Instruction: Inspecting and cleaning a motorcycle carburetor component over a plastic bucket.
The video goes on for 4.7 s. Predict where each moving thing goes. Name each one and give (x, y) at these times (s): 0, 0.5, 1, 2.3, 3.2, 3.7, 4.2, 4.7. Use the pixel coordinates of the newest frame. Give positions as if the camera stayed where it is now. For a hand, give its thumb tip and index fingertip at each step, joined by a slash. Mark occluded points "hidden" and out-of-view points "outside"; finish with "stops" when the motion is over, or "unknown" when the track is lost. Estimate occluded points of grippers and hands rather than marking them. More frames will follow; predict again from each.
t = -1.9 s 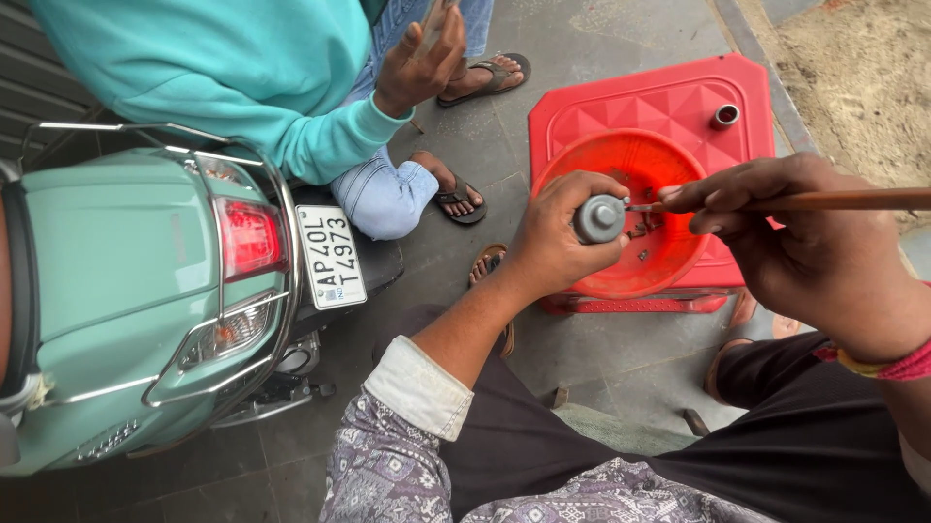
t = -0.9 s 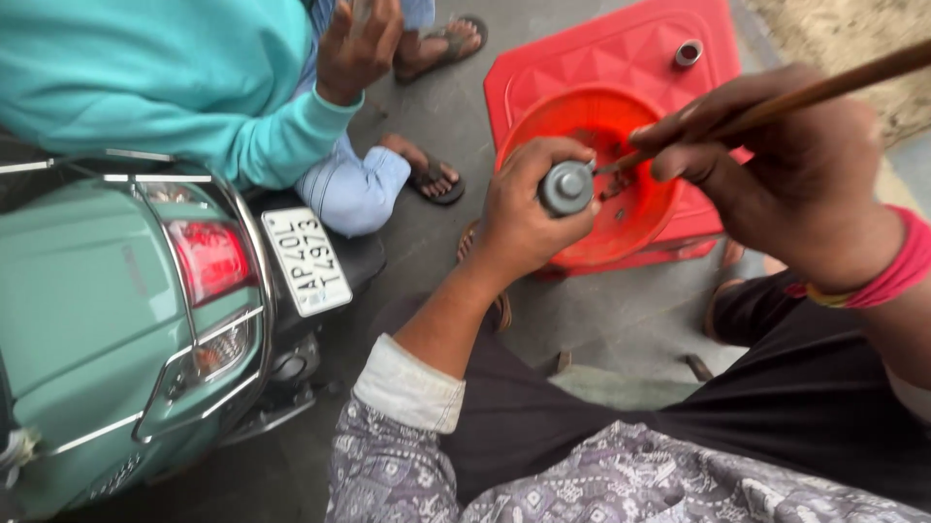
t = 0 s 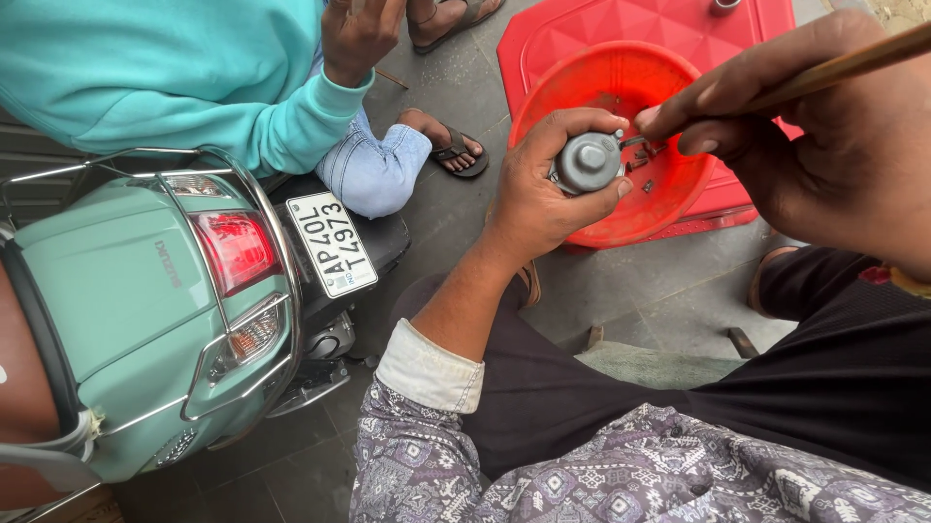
grey metal carburetor: (588, 161) (590, 162) (584, 164) (562, 148) (589, 157) (596, 160) (610, 164) (608, 166)
long screwdriver with red handle: (851, 65) (811, 51) (823, 65) (632, 114) (718, 91) (676, 115) (699, 106) (709, 110)
left hand: (628, 185)/(614, 128) (630, 188)/(614, 136) (624, 187)/(610, 136) (604, 170)/(577, 122) (629, 185)/(605, 121) (638, 191)/(617, 122) (646, 202)/(632, 121) (648, 201)/(633, 126)
right hand: (687, 121)/(709, 85) (688, 119)/(708, 71) (681, 126)/(712, 74) (762, 136)/(678, 132) (722, 91)/(715, 94) (669, 119)/(657, 94) (714, 111)/(675, 116) (719, 106)/(687, 88)

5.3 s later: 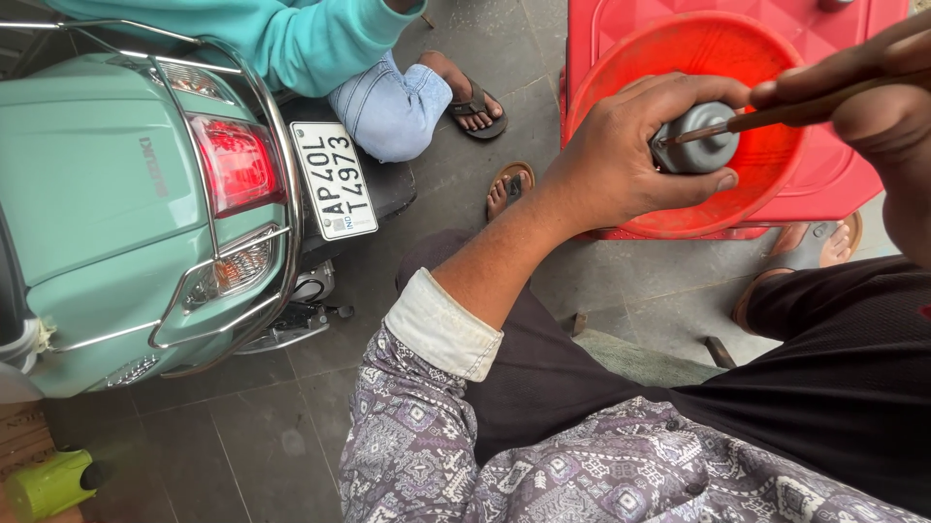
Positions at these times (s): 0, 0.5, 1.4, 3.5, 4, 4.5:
grey metal carburetor: (697, 139) (704, 146) (690, 147) (667, 147) (668, 153) (675, 150)
long screwdriver with red handle: (836, 102) (831, 109) (913, 96) hidden hidden hidden
left hand: (732, 182)/(744, 97) (736, 190)/(746, 100) (731, 191)/(735, 103) (704, 187)/(706, 118) (700, 193)/(702, 122) (713, 191)/(712, 122)
right hand: (842, 110)/(782, 91) (829, 121)/(788, 97) (821, 130)/(829, 52) unknown

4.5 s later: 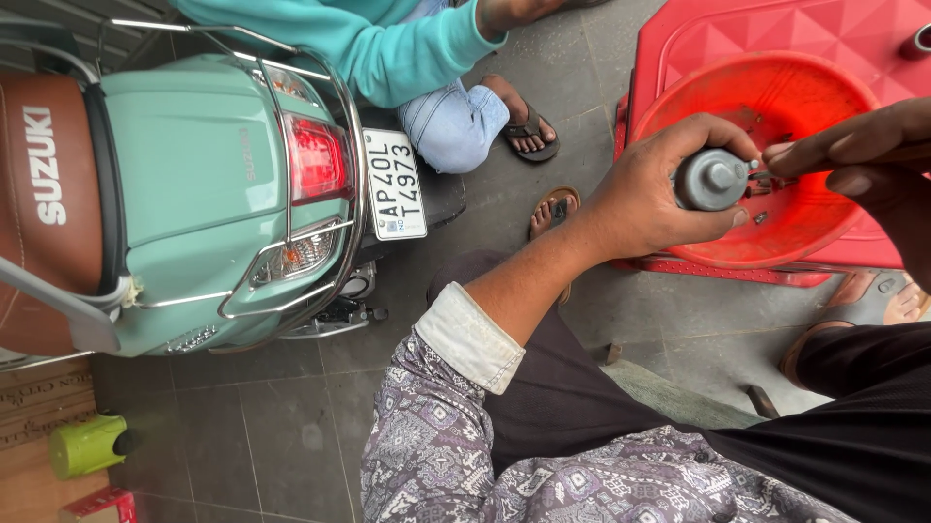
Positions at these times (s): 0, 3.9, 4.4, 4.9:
grey metal carburetor: (711, 180) (676, 151) (676, 161) (682, 161)
left hand: (747, 222)/(750, 156) (683, 131)/(692, 118) (692, 153)/(704, 118) (700, 152)/(712, 121)

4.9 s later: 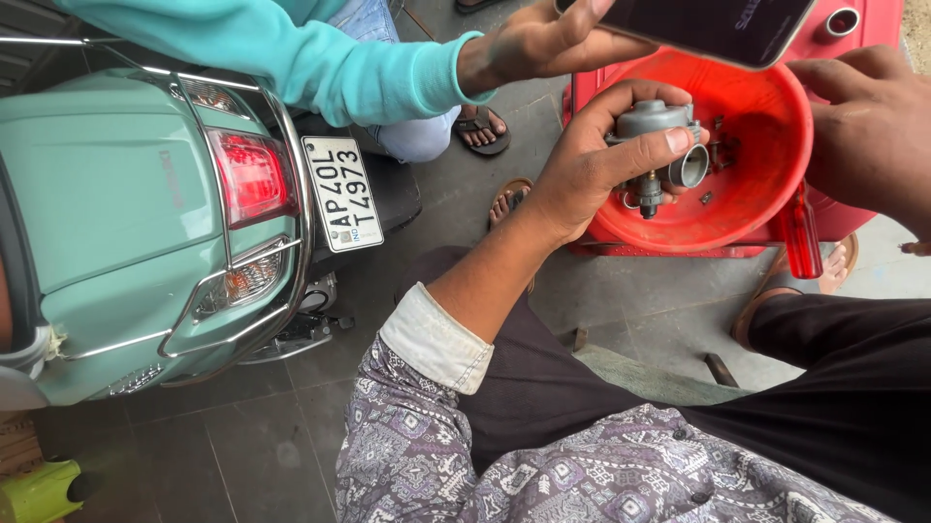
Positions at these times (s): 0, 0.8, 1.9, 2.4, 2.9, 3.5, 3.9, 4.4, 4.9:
grey metal carburetor: (658, 148) (641, 156) (637, 144) (664, 133) (612, 145) (632, 169) (622, 165) (637, 164) (636, 173)
black rubber elbow hose with clamp: hidden hidden (685, 177) (735, 146) (784, 145) (736, 153) (696, 178) (689, 178) (694, 200)
left hand: (677, 139)/(684, 104) (629, 99)/(667, 114) (600, 100)/(639, 103) (625, 102)/(654, 107) (610, 112)/(621, 95) (629, 128)/(643, 118) (649, 146)/(639, 130) (666, 159)/(636, 126) (673, 177)/(648, 128)
right hand: (788, 152)/(761, 126) (793, 132)/(784, 125) (693, 192)/(679, 149) (769, 197)/(747, 174) (785, 165)/(781, 110) (738, 185)/(742, 125) (693, 212)/(698, 147) (704, 173)/(694, 168) (685, 178)/(688, 188)

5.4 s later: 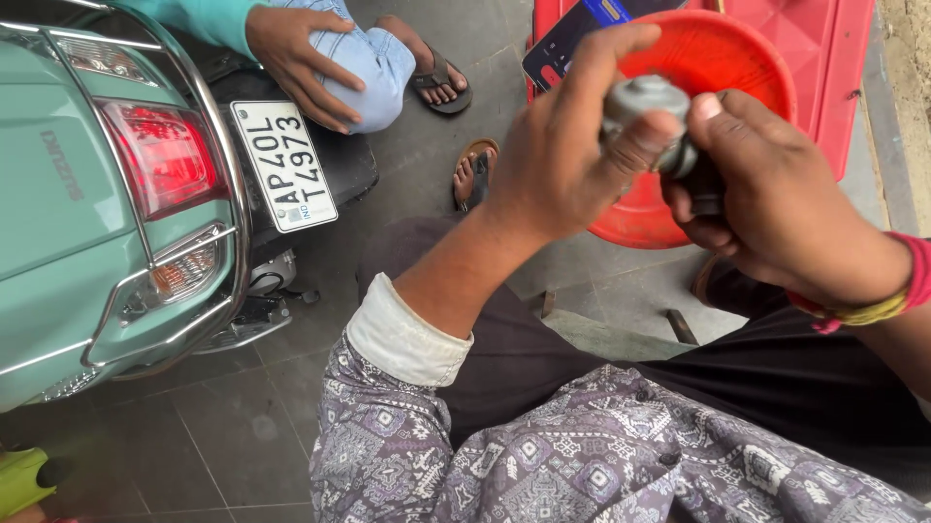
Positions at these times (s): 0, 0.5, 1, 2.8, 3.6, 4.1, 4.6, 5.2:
grey metal carburetor: (647, 119) (736, 59) (719, 63) hidden hidden (802, 49) (749, 50) (760, 73)
black rubber elbow hose with clamp: (701, 177) (797, 126) (782, 123) hidden hidden (873, 113) (807, 87) (862, 100)
black smartphone: (582, 32) (574, 39) (567, 38) (484, 364) (530, 424) stops
left hand: (675, 122)/(644, 35) (557, 122)/outside (569, 99)/(532, 1) (463, 410)/(424, 366) (455, 413)/(396, 366) (834, 37)/outside (772, 12)/outside (777, 110)/outside
right hand: (706, 101)/(675, 145) (836, 30)/(751, 95) (806, 28)/(719, 69) unknown

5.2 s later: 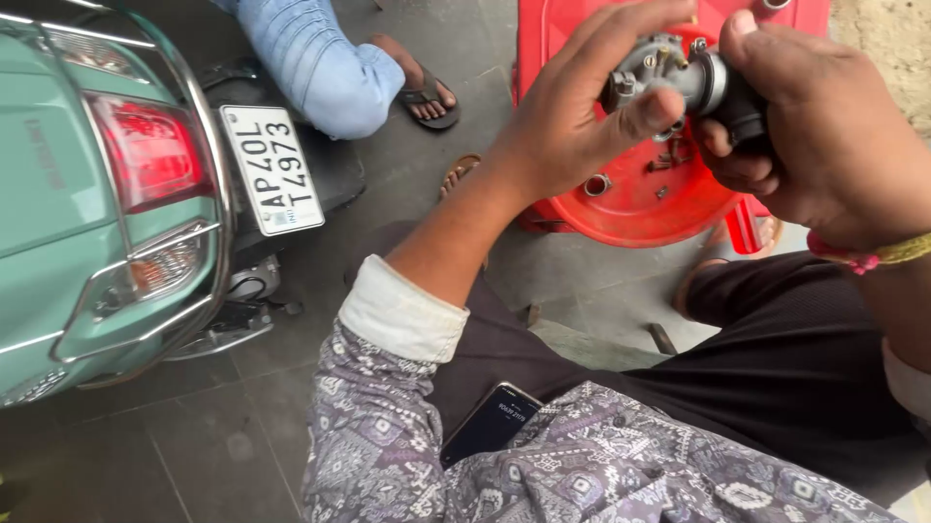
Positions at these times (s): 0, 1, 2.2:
grey metal carburetor: (658, 84) (616, 75) (635, 107)
black rubber elbow hose with clamp: (739, 108) (700, 64) (737, 71)
left hand: (663, 109)/(661, 18) outside/(648, 33) (498, 75)/(557, 64)
right hand: (746, 16)/(707, 87) (749, 51)/(710, 11) (693, 121)/(688, 62)

